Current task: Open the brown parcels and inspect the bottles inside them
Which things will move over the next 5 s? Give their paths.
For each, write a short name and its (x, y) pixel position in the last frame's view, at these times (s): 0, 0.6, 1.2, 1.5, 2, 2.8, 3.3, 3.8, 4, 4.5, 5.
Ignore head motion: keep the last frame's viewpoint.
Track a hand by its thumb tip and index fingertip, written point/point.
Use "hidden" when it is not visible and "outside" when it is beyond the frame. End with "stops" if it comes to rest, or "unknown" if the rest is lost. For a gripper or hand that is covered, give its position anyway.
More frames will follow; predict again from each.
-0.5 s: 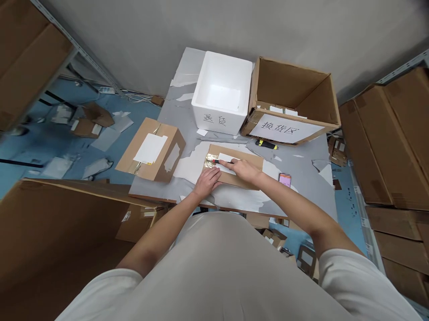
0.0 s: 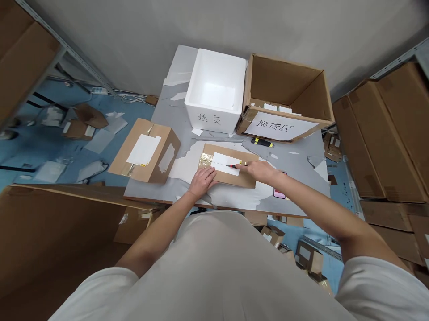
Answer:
red and black utility knife: (241, 167) (287, 181) (268, 177) (269, 182) (270, 195) (266, 161) (262, 152) (252, 199) (264, 182) (264, 160) (262, 182)
left hand: (217, 182)/(219, 173) (218, 181)/(217, 172) (225, 185)/(225, 154) (225, 181)/(225, 153) (225, 182)/(226, 153) (200, 169)/(200, 166) (210, 189)/(208, 182) (223, 145)/(224, 140) (206, 153)/(203, 149) (200, 175)/(193, 160) (216, 181)/(213, 156)
right hand: (252, 170)/(237, 165) (295, 188)/(283, 177) (271, 183)/(270, 172) (273, 188)/(270, 176) (274, 201)/(271, 190) (264, 161)/(264, 163) (261, 155)/(261, 155) (251, 201)/(251, 196) (262, 183)/(262, 181) (263, 163)/(263, 160) (263, 189)/(265, 177)

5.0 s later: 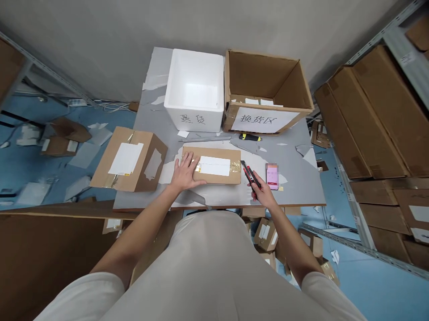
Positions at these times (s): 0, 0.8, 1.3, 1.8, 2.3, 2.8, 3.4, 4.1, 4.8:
red and black utility knife: (251, 177) (251, 180) (251, 179) (252, 178) (251, 178) (251, 175) (253, 188) (257, 180) (243, 183)
left hand: (206, 182)/(199, 158) (207, 186)/(199, 158) (207, 187)/(199, 159) (207, 187)/(198, 159) (207, 187)/(198, 159) (207, 188)/(199, 160) (207, 186)/(199, 159) (207, 186)/(199, 161) (200, 188)/(203, 174)
right hand: (252, 184)/(254, 172) (254, 185)/(255, 173) (254, 184)/(256, 173) (254, 184)/(255, 173) (254, 183)/(255, 172) (254, 182)/(254, 170) (255, 198)/(254, 184) (260, 186)/(261, 178) (244, 164)/(251, 153)

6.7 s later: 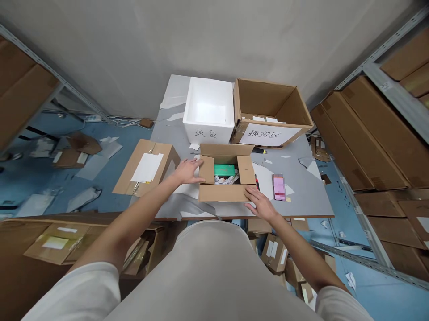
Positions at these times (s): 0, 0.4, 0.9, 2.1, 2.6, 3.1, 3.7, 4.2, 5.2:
long brown cardboard parcel: (225, 175) (225, 178) (225, 180) (226, 174) (228, 174) (228, 174) (226, 174) (224, 172) (232, 157)
green and white product box: (224, 169) (224, 169) (224, 169) (216, 170) (217, 169) (226, 165) (220, 168) (233, 152) (235, 196)
left hand: (204, 180)/(203, 162) (211, 186)/(218, 187) (212, 195)/(201, 168) (208, 200)/(195, 168) (208, 200)/(194, 169) (208, 200)/(194, 169) (208, 198)/(195, 168) (208, 193)/(206, 170) (206, 182)/(204, 171)
right hand: (246, 201)/(242, 195) (244, 188)/(234, 187) (249, 194)/(256, 176) (230, 177)/(229, 168) (232, 179)/(228, 167) (232, 173)/(233, 160) (219, 176)/(218, 163) (241, 164)/(239, 143) (235, 207)/(231, 189)

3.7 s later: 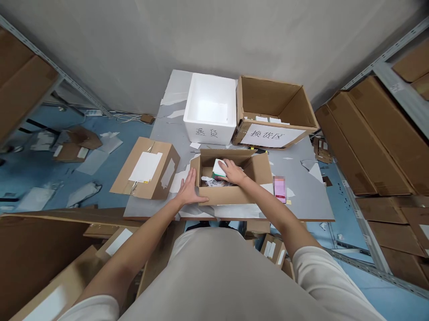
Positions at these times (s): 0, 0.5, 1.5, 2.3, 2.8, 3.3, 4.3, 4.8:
long brown cardboard parcel: (227, 178) (225, 177) (233, 163) stops
green and white product box: (221, 170) (235, 158) (235, 200) (239, 199) (237, 193) (233, 198) (240, 206) (240, 206)
pale green bottle: hidden hidden hidden (236, 200) (233, 199) (239, 200) (245, 171) (246, 168)
left hand: (207, 200)/(195, 169) (208, 194)/(206, 171) (206, 185)/(204, 172) (226, 197)/(224, 183) (233, 211)/(233, 186) (233, 210)/(232, 189) (231, 201)/(245, 196) (234, 194)/(231, 182)
right hand: (220, 177)/(219, 164) (242, 168)/(242, 146) (234, 210)/(232, 192) (242, 204)/(240, 204) (237, 201)/(229, 195) (250, 203)/(245, 199) (262, 148)/(255, 140) (260, 151)/(257, 136)

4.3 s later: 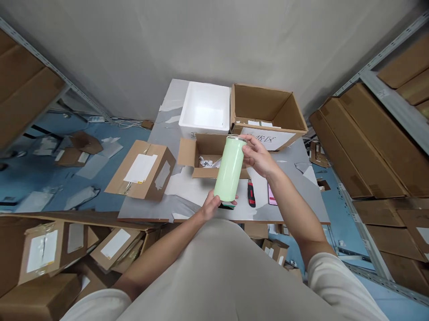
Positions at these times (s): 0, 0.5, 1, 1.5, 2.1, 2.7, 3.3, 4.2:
green and white product box: (227, 204) (227, 204) (227, 204) (227, 204) (220, 203) (226, 195) (228, 196) (228, 199)
pale green bottle: (230, 169) (231, 166) (235, 167) (235, 170) (241, 177) (243, 199) (232, 196) hidden
left hand: (217, 198)/(233, 194) (221, 191)/(219, 181) (218, 189)/(225, 179) (221, 194)/(224, 185) (226, 210)/(228, 186) (227, 188)/(227, 189) (227, 187)/(227, 191) (220, 206)/(217, 201)
right hand: (244, 147)/(240, 140) (242, 150)/(242, 137) (245, 147)/(248, 136) (247, 151)/(245, 141) (261, 154)/(251, 143) (264, 202)/(263, 185) (227, 203)/(230, 193) (224, 201)/(228, 201)

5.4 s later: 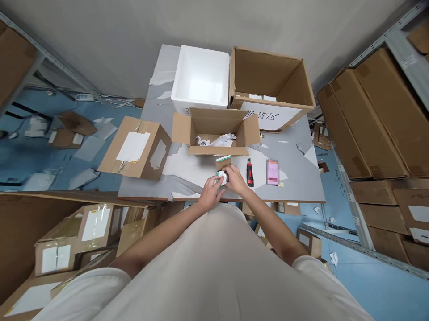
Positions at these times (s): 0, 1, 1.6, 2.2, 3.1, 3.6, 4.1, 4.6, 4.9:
long brown cardboard parcel: (217, 133) (217, 133) (213, 129) (216, 128) (226, 125) (220, 124) (213, 133) (208, 162) (216, 162)
green and white product box: (223, 173) (223, 176) (224, 177) (312, 127) (297, 105) (293, 98) hidden hidden hidden
left hand: (223, 189)/(225, 177) (219, 185)/(220, 167) (190, 154)/(188, 151) (213, 158)/(207, 143) (213, 160)/(208, 148) (208, 162)/(202, 147) (192, 158)/(191, 147) (187, 169)/(186, 161) (190, 176)/(189, 166)
right hand: (224, 181)/(221, 174) (225, 186)/(226, 179) (228, 188)/(227, 181) (323, 146)/(350, 132) unknown

